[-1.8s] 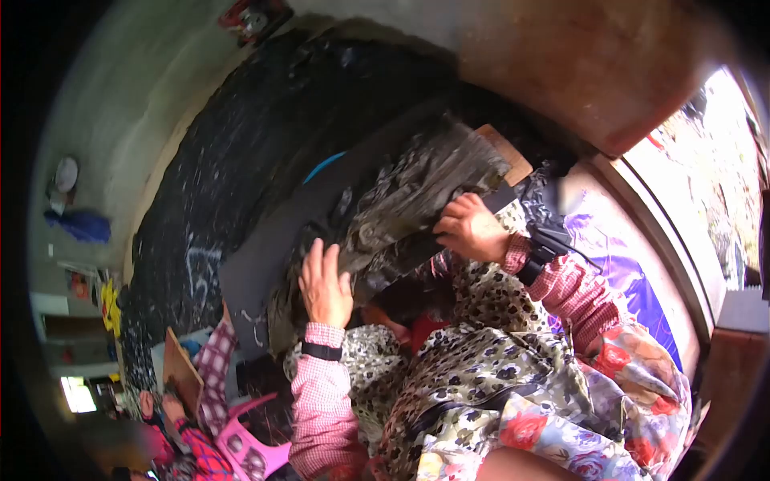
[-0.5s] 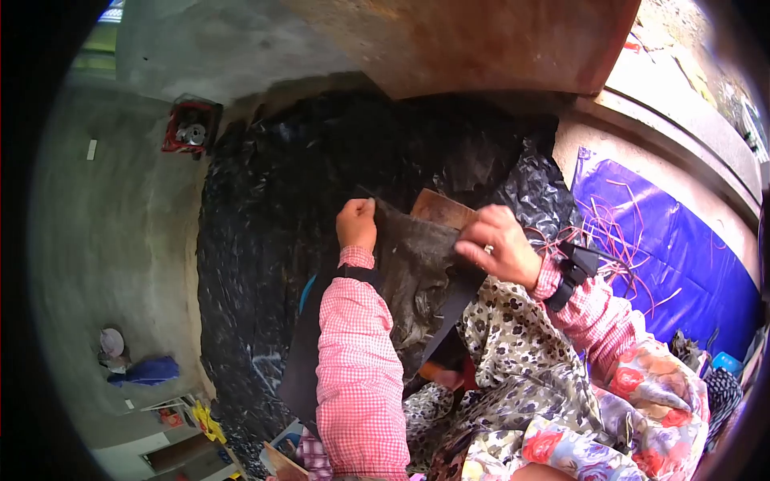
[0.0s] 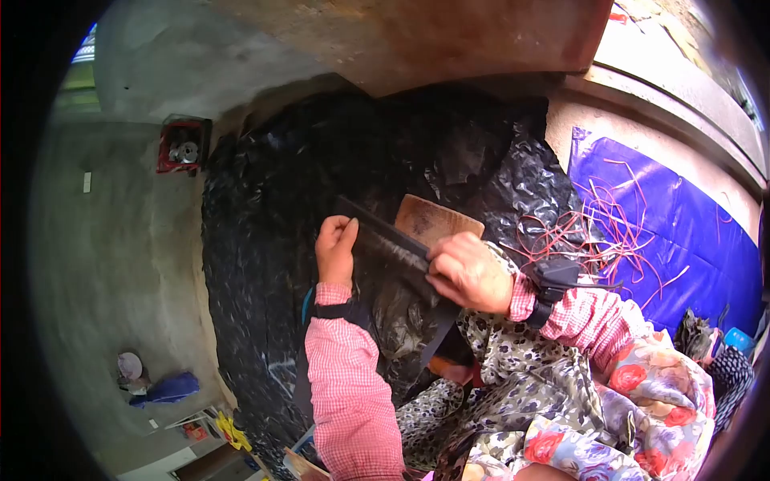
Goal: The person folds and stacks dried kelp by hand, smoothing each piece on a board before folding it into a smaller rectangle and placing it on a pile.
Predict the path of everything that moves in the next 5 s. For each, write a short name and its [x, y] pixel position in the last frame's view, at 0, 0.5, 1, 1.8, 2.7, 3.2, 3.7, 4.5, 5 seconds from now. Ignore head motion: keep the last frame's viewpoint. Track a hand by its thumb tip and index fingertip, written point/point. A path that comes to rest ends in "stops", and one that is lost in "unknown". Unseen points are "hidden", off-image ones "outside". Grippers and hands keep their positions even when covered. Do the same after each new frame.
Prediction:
wide dark kelp sheet: [399, 295] [406, 283] [375, 356] [382, 349] [380, 354] [379, 359] [381, 349] [375, 369] [387, 316]
left hand: [354, 223]/[350, 221] [349, 216]/[340, 210] [278, 437]/[272, 427] [350, 397]/[348, 394] [362, 392]/[343, 391] [364, 411]/[354, 408] [379, 386]/[363, 381] [365, 381]/[357, 373] [393, 354]/[370, 340]
right hand: [437, 280]/[440, 271] [447, 244]/[441, 238] [413, 330]/[397, 323] [412, 352]/[394, 342] [388, 354]/[373, 344] [391, 333]/[372, 329] [406, 338]/[382, 335] [391, 355]/[369, 349] [406, 358]/[388, 345]

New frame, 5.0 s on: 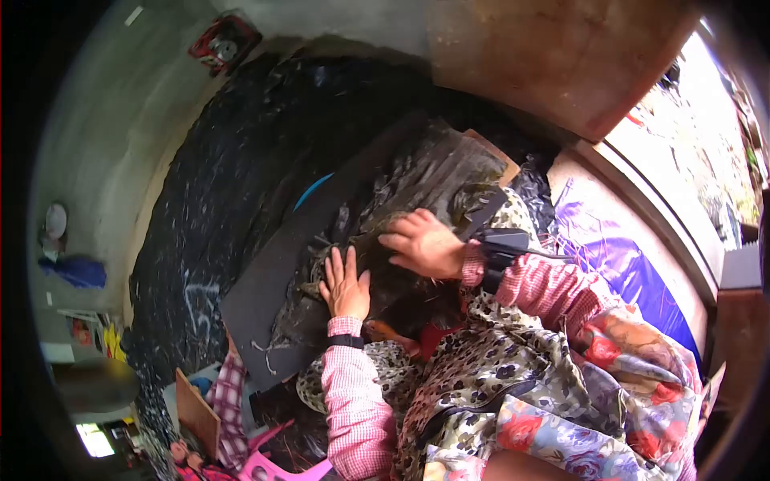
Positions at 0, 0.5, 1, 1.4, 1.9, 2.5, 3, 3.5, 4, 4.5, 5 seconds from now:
wide dark kelp sheet: [391, 216] [407, 208] [404, 217] [411, 209] [414, 215] [392, 233] [385, 243] [383, 247] [391, 231] [387, 228] [384, 231]
left hand: [366, 275]/[349, 249] [403, 213]/[396, 200] [378, 209]/[375, 205] [390, 213]/[380, 208] [390, 215]/[384, 185] [321, 256]/[306, 235] [287, 335]/[293, 343] [283, 333]/[280, 336] [372, 263]/[364, 254] [368, 261]/[360, 256] [373, 291]/[342, 272]
right hand: [399, 261]/[388, 237] [434, 160]/[434, 155] [422, 135]/[419, 130] [436, 119]/[439, 115] [445, 115]/[447, 112] [497, 206]/[496, 198] [471, 232]/[466, 226] [486, 245]/[482, 238] [472, 257]/[470, 250] [412, 258]/[406, 250] [393, 248]/[376, 238]

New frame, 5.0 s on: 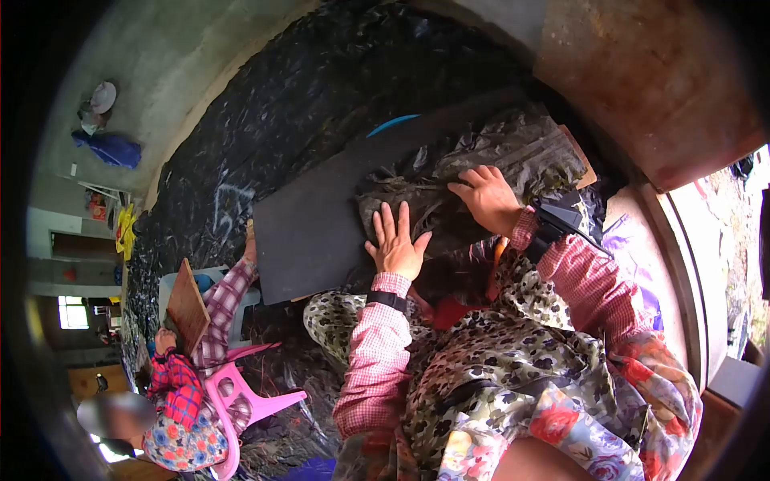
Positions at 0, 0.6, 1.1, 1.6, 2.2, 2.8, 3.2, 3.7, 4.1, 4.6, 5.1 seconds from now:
wide dark kelp sheet: [463, 178] [476, 178] [476, 170] [445, 153] [409, 201] [416, 202] [444, 192] [428, 191] [436, 192] [446, 194] [450, 192]
left hand: [428, 235]/[402, 204] [459, 226]/[439, 190] [455, 228]/[434, 193] [362, 189]/[397, 186] [379, 210]/[371, 206] [372, 218]/[367, 220] [404, 252]/[396, 250] [418, 250]/[414, 231] [396, 257]/[386, 245] [427, 247]/[420, 229] [439, 251]/[434, 232]
right hand: [468, 199]/[454, 181] [529, 157]/[528, 141] [556, 147]/[560, 139] [425, 200]/[426, 187] [468, 215]/[463, 199] [470, 192]/[475, 175] [486, 145]/[478, 130] [472, 213]/[464, 195] [479, 212]/[471, 195] [508, 162]/[512, 158] [515, 132]/[520, 133]

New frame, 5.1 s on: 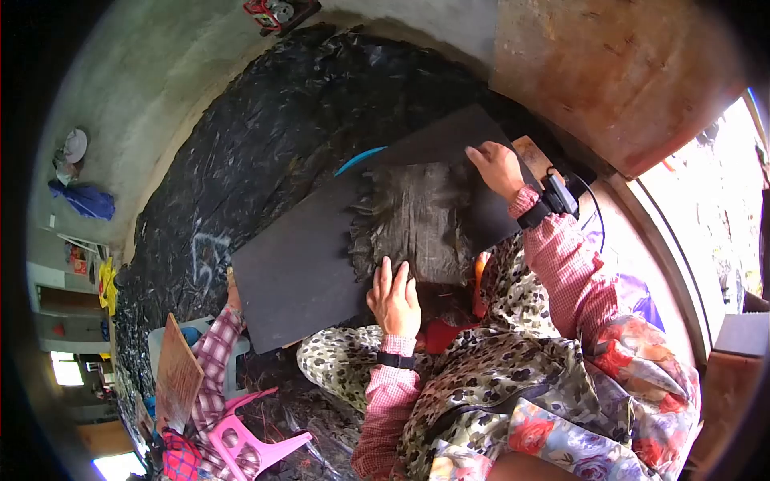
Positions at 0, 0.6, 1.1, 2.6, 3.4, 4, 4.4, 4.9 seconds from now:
left hand: [412, 282]/[405, 264] [373, 279]/[367, 269] [377, 265]/[370, 265] [366, 285]/[350, 272] [390, 291]/[387, 287] [325, 273]/[314, 264] [374, 268]/[357, 245] [285, 278]/[286, 271]
right hand: [470, 155]/[476, 155] [444, 178]/[443, 163] [438, 195]/[434, 174] [463, 308]/[458, 296] [412, 273]/[412, 261] [503, 141]/[492, 138] [464, 207]/[464, 188] [535, 127]/[528, 124]

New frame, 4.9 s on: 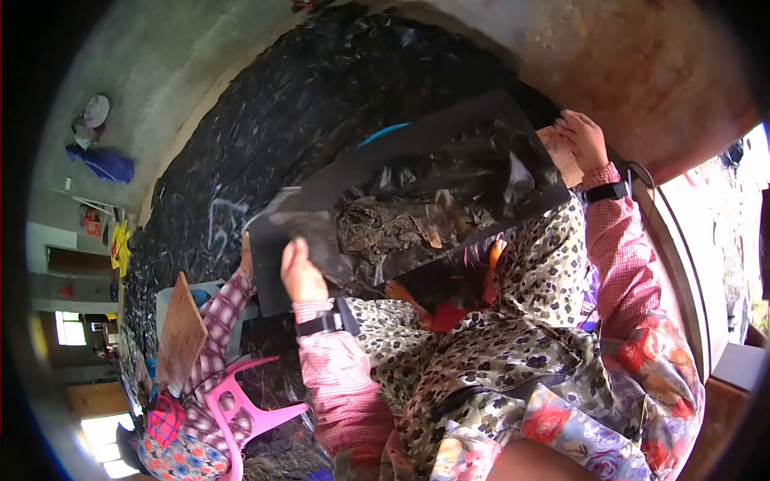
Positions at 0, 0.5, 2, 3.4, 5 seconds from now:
wide dark kelp sheet: [445, 198] [415, 198] [434, 222] [408, 219] [397, 220]
crumpled olive-brown kelp strip: [385, 224] [385, 224] [596, 69] [207, 280] hidden
left hand: [301, 240]/[303, 233] [337, 257]/[321, 246] [505, 183]/[502, 159] [92, 371]/[92, 360] [206, 395]/[204, 396]
right hand: [565, 115]/[558, 112] [432, 219]/[430, 199] [620, 67]/[602, 58] [540, 165]/[546, 141] [553, 159]/[559, 138]

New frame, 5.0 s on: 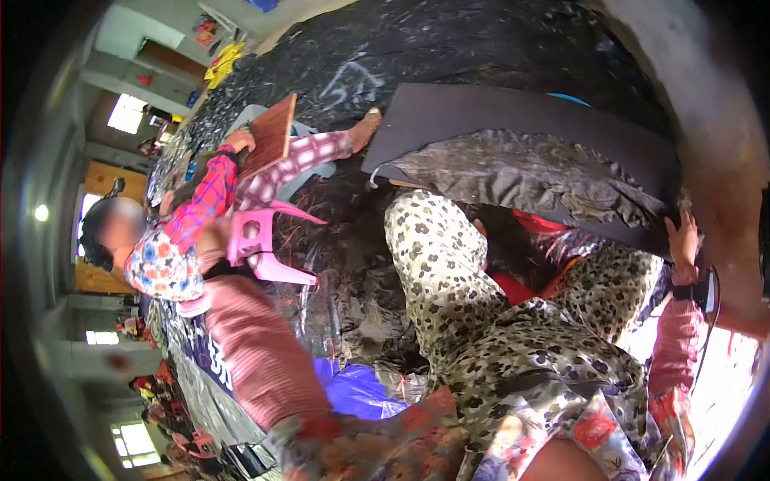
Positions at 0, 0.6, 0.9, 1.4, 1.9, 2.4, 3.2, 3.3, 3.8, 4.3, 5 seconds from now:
wide dark kelp sheet: [523, 178] [589, 185] [583, 185] [563, 163] [546, 174] [552, 200] [539, 183] [551, 173] [539, 169] [602, 176] [610, 179]
left hand: [227, 224]/[224, 224] [455, 170]/[452, 160] [459, 142]/[453, 127] [455, 156]/[461, 136] [463, 168]/[464, 168] [468, 153]/[465, 144] [473, 138]/[469, 133] [466, 123]/[464, 114] [406, 154]/[401, 143] [500, 191]/[509, 165] [510, 200]/[514, 175]
right hand: [672, 220]/[684, 208] [723, 220]/[718, 217] [717, 215]/[717, 213] [665, 205]/[666, 194] [657, 228]/[658, 222] [644, 202]/[650, 196] [623, 174]/[625, 166] [633, 158]/[637, 147] [614, 214]/[619, 200] [685, 246]/[688, 243] [710, 244]/[709, 240]

